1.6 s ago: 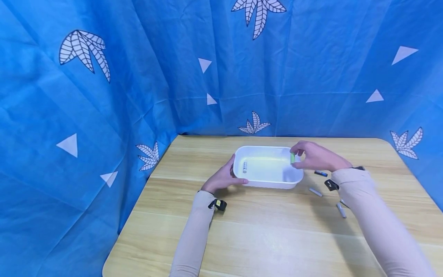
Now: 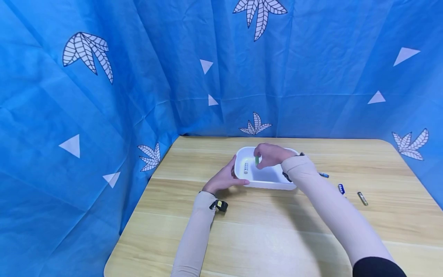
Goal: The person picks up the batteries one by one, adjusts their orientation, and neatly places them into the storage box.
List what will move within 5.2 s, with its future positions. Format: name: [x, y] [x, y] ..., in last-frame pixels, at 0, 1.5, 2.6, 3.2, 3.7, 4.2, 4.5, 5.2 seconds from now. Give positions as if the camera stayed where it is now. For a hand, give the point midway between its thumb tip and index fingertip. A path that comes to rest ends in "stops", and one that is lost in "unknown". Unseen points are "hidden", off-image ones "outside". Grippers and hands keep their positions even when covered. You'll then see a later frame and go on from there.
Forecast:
light green battery: [257, 161] [249, 166] stops
right hand: [253, 163] [247, 169] stops

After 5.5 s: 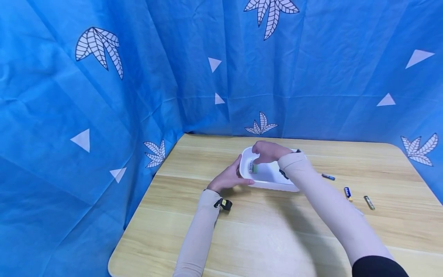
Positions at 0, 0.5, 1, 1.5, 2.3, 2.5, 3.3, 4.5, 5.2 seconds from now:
blue and yellow battery: [348, 194] [348, 194] [348, 194] [348, 194] [348, 194] [348, 194] [349, 193] [350, 188] [328, 172]
right hand: [250, 159] [262, 152] [292, 144] [313, 148] [337, 176] [338, 183] [343, 196] [345, 191] [323, 173]

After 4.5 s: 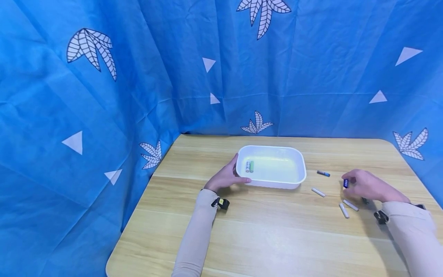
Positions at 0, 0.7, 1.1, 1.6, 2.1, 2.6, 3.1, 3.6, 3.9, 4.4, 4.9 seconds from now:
blue and yellow battery: [345, 184] [324, 168] [308, 162] [292, 155] [280, 153] [271, 152] [264, 155] [259, 161] [257, 163] stops
right hand: [341, 187] [319, 170] [304, 163] [287, 156] [274, 154] [265, 154] [258, 158] [255, 163] [254, 165] [253, 166] [252, 169]

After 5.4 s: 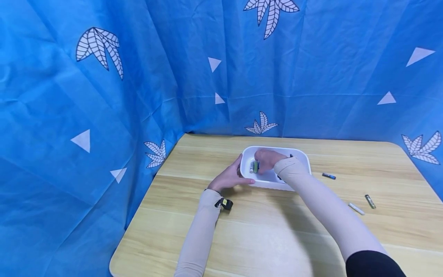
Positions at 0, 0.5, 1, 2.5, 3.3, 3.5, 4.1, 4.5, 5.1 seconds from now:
right hand: [256, 170] [255, 170] [256, 169] [258, 155] [298, 156] [309, 155] [334, 165] [349, 180] [358, 195]

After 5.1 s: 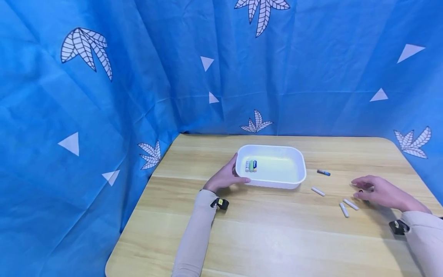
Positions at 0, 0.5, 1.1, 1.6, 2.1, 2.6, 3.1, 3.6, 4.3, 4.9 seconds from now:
black and silver battery: [363, 195] [363, 196] [367, 199] [367, 199] [367, 198] [364, 193] [349, 180] [330, 169] [301, 157] [275, 150]
right hand: [351, 190] [357, 198] [365, 200] [367, 199] [366, 199] [361, 195] [347, 181] [326, 170] [298, 158] [272, 152]

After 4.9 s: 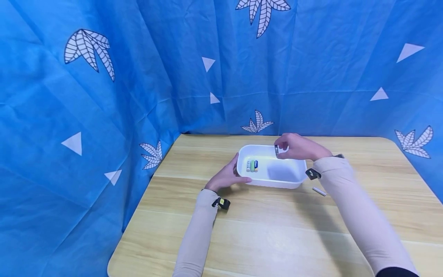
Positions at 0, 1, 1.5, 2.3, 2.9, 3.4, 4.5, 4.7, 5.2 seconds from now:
black and silver battery: [277, 150] [264, 156] [262, 163] [261, 166] stops
right hand: [274, 152] [260, 158] [259, 165] [259, 170] [259, 172] [257, 172] [266, 156] [276, 154] [306, 158]

